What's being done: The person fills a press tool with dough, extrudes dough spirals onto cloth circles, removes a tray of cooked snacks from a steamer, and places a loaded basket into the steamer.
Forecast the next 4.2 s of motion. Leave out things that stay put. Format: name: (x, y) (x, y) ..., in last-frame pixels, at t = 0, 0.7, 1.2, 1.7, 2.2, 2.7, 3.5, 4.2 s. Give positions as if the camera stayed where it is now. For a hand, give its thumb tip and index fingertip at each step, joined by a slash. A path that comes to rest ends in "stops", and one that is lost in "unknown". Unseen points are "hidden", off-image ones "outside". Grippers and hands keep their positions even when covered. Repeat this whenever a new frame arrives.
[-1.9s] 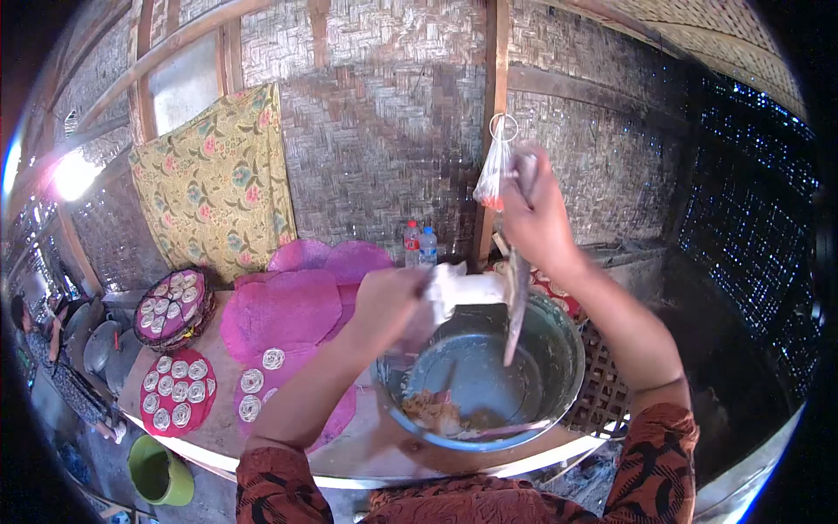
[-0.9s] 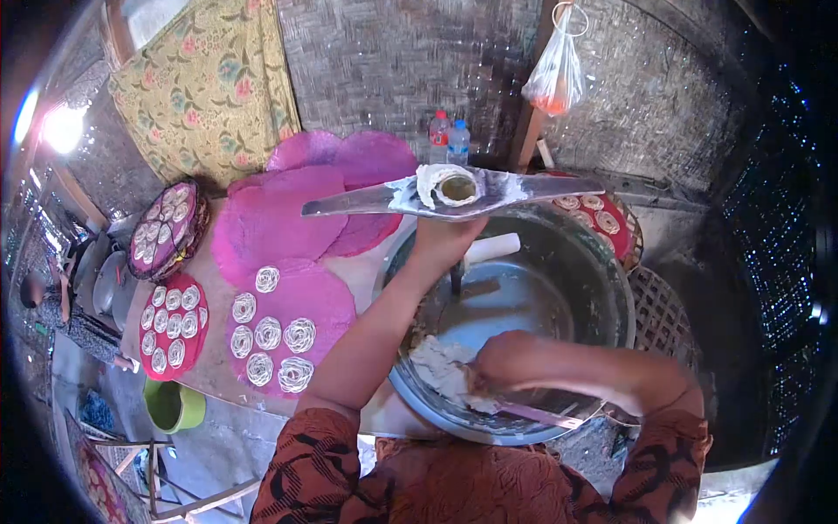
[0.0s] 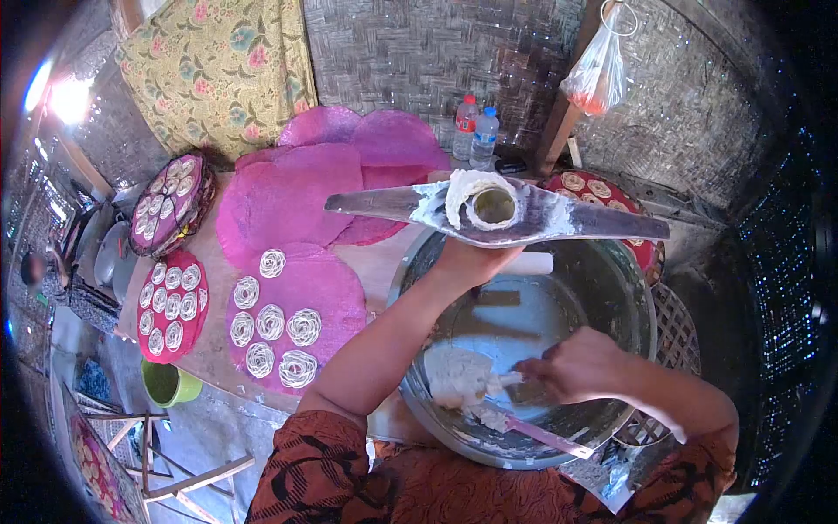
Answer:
wooden press body with brass barrel: (490, 210) (479, 209) (479, 205) (477, 203) (543, 159) (629, 215) (493, 223) (408, 196)
wooden press plunger with white piston: (513, 263) (508, 268) (506, 265) (504, 265) (532, 264) (425, 187) (325, 271) hidden
dough-covered wooden spatula: (504, 380) (467, 345) (498, 332) (494, 349) (700, 275) (759, 306) (664, 382) (683, 378)
left hand: (523, 244)/(527, 216) (515, 239)/(519, 217) (517, 230)/(522, 211) (519, 229)/(522, 204) (583, 185)/(581, 161) (648, 191)/(648, 128) (504, 244)/(481, 174) (442, 227)/(430, 182)
right hand: (548, 380)/(535, 368) (511, 344)/(513, 340) (542, 345)/(529, 337) (522, 349)/(512, 342) (731, 354)/(725, 314) (780, 362)/(791, 327) (688, 410)/(701, 374) (712, 409)/(728, 382)

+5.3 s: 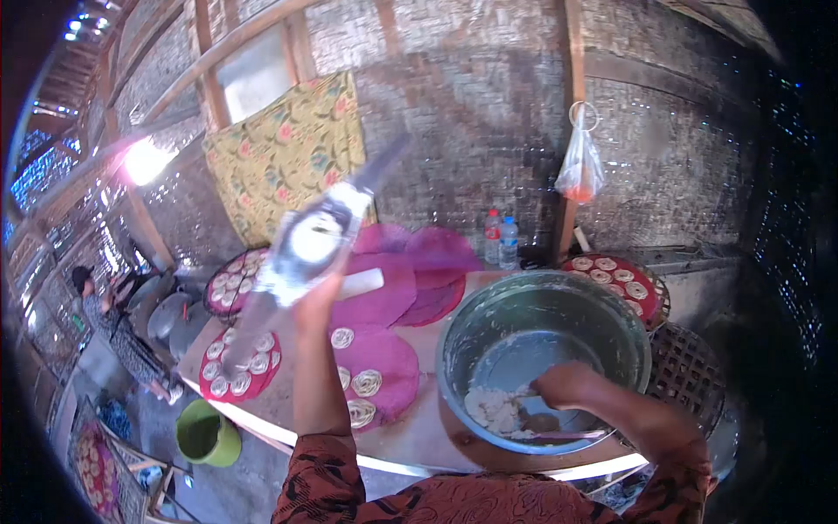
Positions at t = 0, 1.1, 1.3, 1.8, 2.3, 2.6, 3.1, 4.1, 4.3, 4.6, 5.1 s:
wooden press body with brass barrel: (314, 240) (281, 346) (296, 368) (313, 364) (334, 323) (337, 321) (322, 313) (347, 305) (332, 299) (339, 299) (348, 304)
wooden press plunger with white piston: (340, 287) (306, 299) (284, 328) (375, 361) (344, 306) (343, 305) (328, 300) (352, 293) (337, 289) (345, 288) (353, 295)
dough-covered wooden spatula: (517, 394) (555, 395) stops
left hand: (329, 248)/(315, 235) (295, 351)/(297, 333) (296, 394)/(316, 371) (295, 387)/(330, 367) (307, 276)/(323, 273) (310, 287)/(321, 282) (296, 276)/(305, 274) (315, 275)/(324, 273) (303, 268)/(310, 267) (306, 267)/(313, 267) (316, 273)/(322, 275)
right hand: (551, 391)/(540, 386) (296, 308)/(321, 290) (279, 349)/(298, 312) (370, 393)/(367, 413) (352, 307)/(354, 340) (343, 306)/(356, 333) (334, 305)/(346, 330) (359, 289)/(371, 315) (342, 282)/(356, 310) (355, 287)/(369, 308) (361, 294)/(376, 316)

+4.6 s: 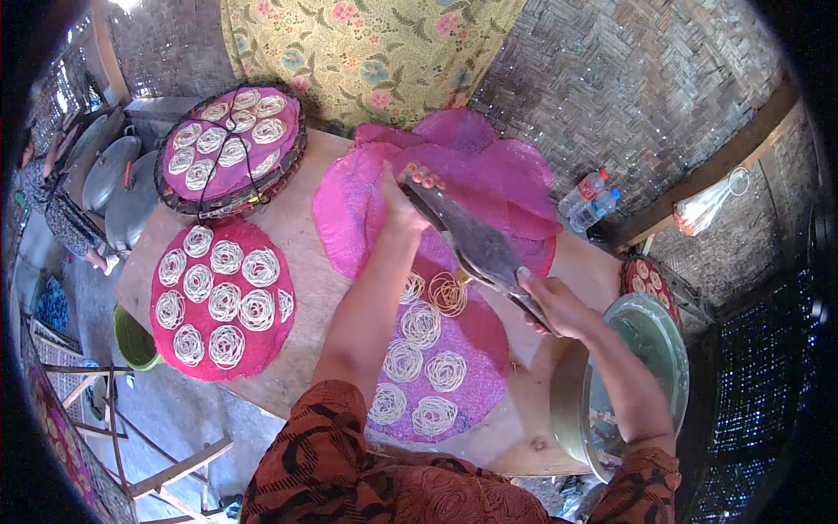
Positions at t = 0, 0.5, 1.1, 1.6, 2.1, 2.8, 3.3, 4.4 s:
wooden press body with brass barrel: (469, 269) (468, 269) (426, 272) (428, 469) (507, 495) (518, 484) (520, 479) (531, 480)
wooden press plunger with white piston: (484, 253) (480, 257) (445, 258) (443, 484) (503, 509) (519, 494) (521, 492) hidden
left hand: (382, 163)/(407, 173) (391, 175)/(411, 188) (294, 133)/(325, 162) outside outside outside outside outside
right hand: (523, 274)/(525, 308) (516, 277)/(518, 310) (503, 319)/(488, 301) (439, 482)/(443, 444) (505, 467)/(514, 456) (490, 458)/(510, 452) (493, 461)/(519, 448) (494, 462)/(513, 454)

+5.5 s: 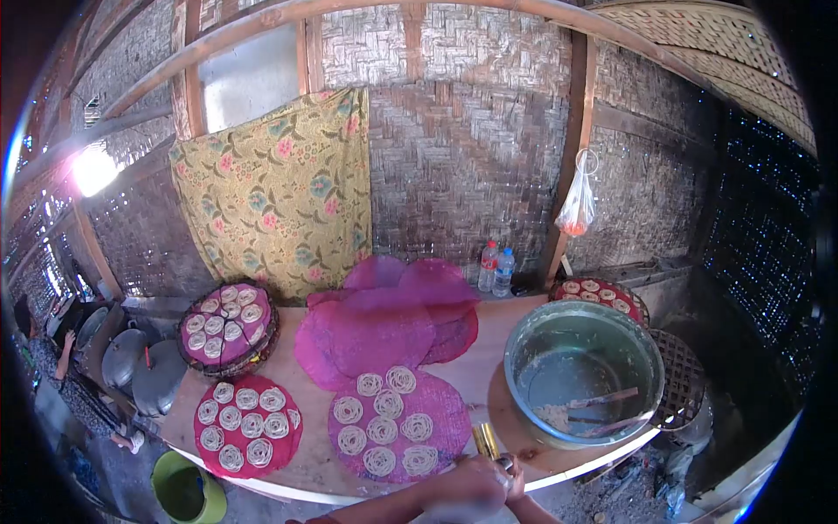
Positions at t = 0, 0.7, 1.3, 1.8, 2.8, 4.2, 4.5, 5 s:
wooden press body with brass barrel: (498, 461) (487, 464) (487, 441) (454, 405) (413, 371) (428, 358) (431, 356) (392, 386)
wooden press plunger with white piston: hidden hidden (514, 482) (468, 402) (420, 360) (435, 349) (438, 347) (400, 376)
left hand: (490, 489)/(488, 502) (496, 508)/(486, 510) (501, 444)/(504, 465) (432, 341)/(459, 392) (366, 325)/(375, 328) (429, 360)/(435, 369) (426, 367)/(431, 372) (401, 407)/(396, 386)
right hand: (482, 478)/(497, 460) (489, 476)/(497, 460) (499, 455)/(505, 438) (478, 453)/(485, 430) (443, 362)/(455, 389) (459, 359)/(474, 384) (462, 358)/(474, 381) (441, 392)/(449, 410)

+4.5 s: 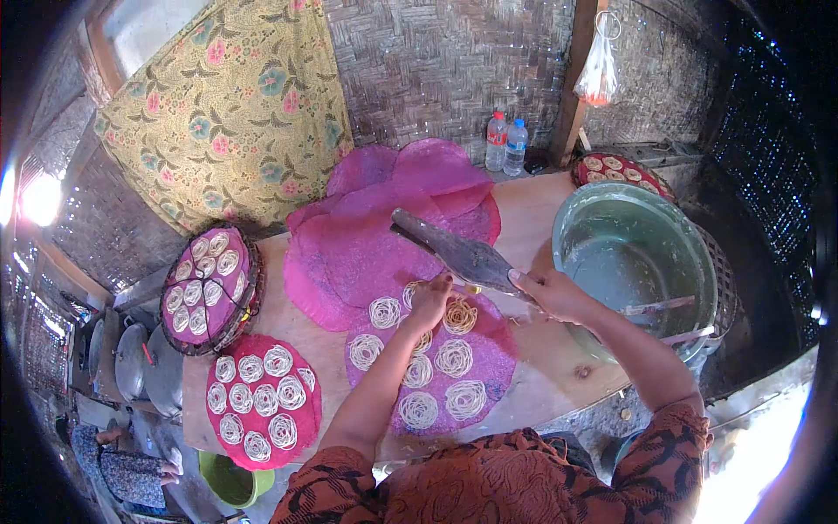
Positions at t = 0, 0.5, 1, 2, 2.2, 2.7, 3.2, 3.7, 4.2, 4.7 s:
wooden press body with brass barrel: (467, 275) (426, 337) (473, 447) (535, 440) (555, 430) (543, 411) (555, 398) (551, 406) (545, 404) (540, 422)
wooden press plunger with white piston: (475, 261) (438, 325) (489, 436) (550, 437) (574, 429) (558, 399) (563, 387) (563, 393) (554, 389) (556, 403)
left hand: (454, 282)/(459, 285) (442, 358)/(429, 328) (508, 459)/(506, 432) (546, 466)/(538, 449) (558, 454)/(550, 439) (572, 432)/(561, 419) (586, 415)/(576, 404) (573, 404)/(570, 404) (575, 421)/(568, 424) (559, 436)/(553, 436)
right hand: (514, 276)/(527, 301) (505, 342)/(512, 358) (548, 416)/(551, 401) (591, 420)/(591, 413) (615, 410)/(612, 408) (578, 377)/(560, 374) (577, 372)/(561, 370) (573, 382)/(564, 366) (569, 386)/(567, 364) (578, 376)/(562, 379)

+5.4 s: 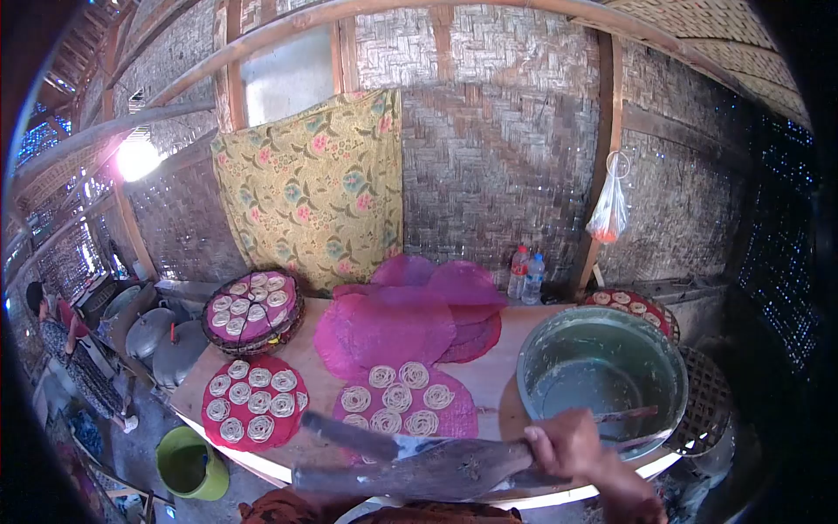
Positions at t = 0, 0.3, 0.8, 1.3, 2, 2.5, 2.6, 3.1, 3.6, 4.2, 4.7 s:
wooden press body with brass barrel: (419, 452) (461, 430) (462, 365) (498, 307) (584, 312) (587, 318) (587, 315) (574, 273) (514, 323) (558, 333) (569, 285)
wooden press plunger with white piston: (452, 472) (450, 419) (551, 353) (587, 314) (605, 333) (608, 338) (607, 336) (597, 276) (545, 295) (473, 318) hidden
dough-covered wooden spatula: (623, 414) (623, 414) (623, 414) (623, 414) (594, 384) (602, 400) (610, 400) (641, 389) (635, 394) (607, 316) (665, 251)
left hand: (474, 482)/(476, 478) (486, 459)/(491, 449) (443, 381)/(453, 371) (531, 308)/(514, 274) (600, 330)/(600, 312) (604, 334)/(603, 318) (604, 332)/(604, 314) (591, 251)/(582, 239) (525, 325)/(526, 311) (556, 323)/(556, 307) (582, 291)/(576, 280)
right hand: (528, 436)/(542, 442) (479, 401)/(466, 365) (531, 253)/(534, 218) (649, 304)/(631, 300) (615, 402)/(607, 398) (625, 410)/(611, 411) (638, 406)/(628, 407) (676, 404)/(667, 392) (672, 415)/(665, 402) (616, 354)/(609, 328) (661, 322)/(664, 292)

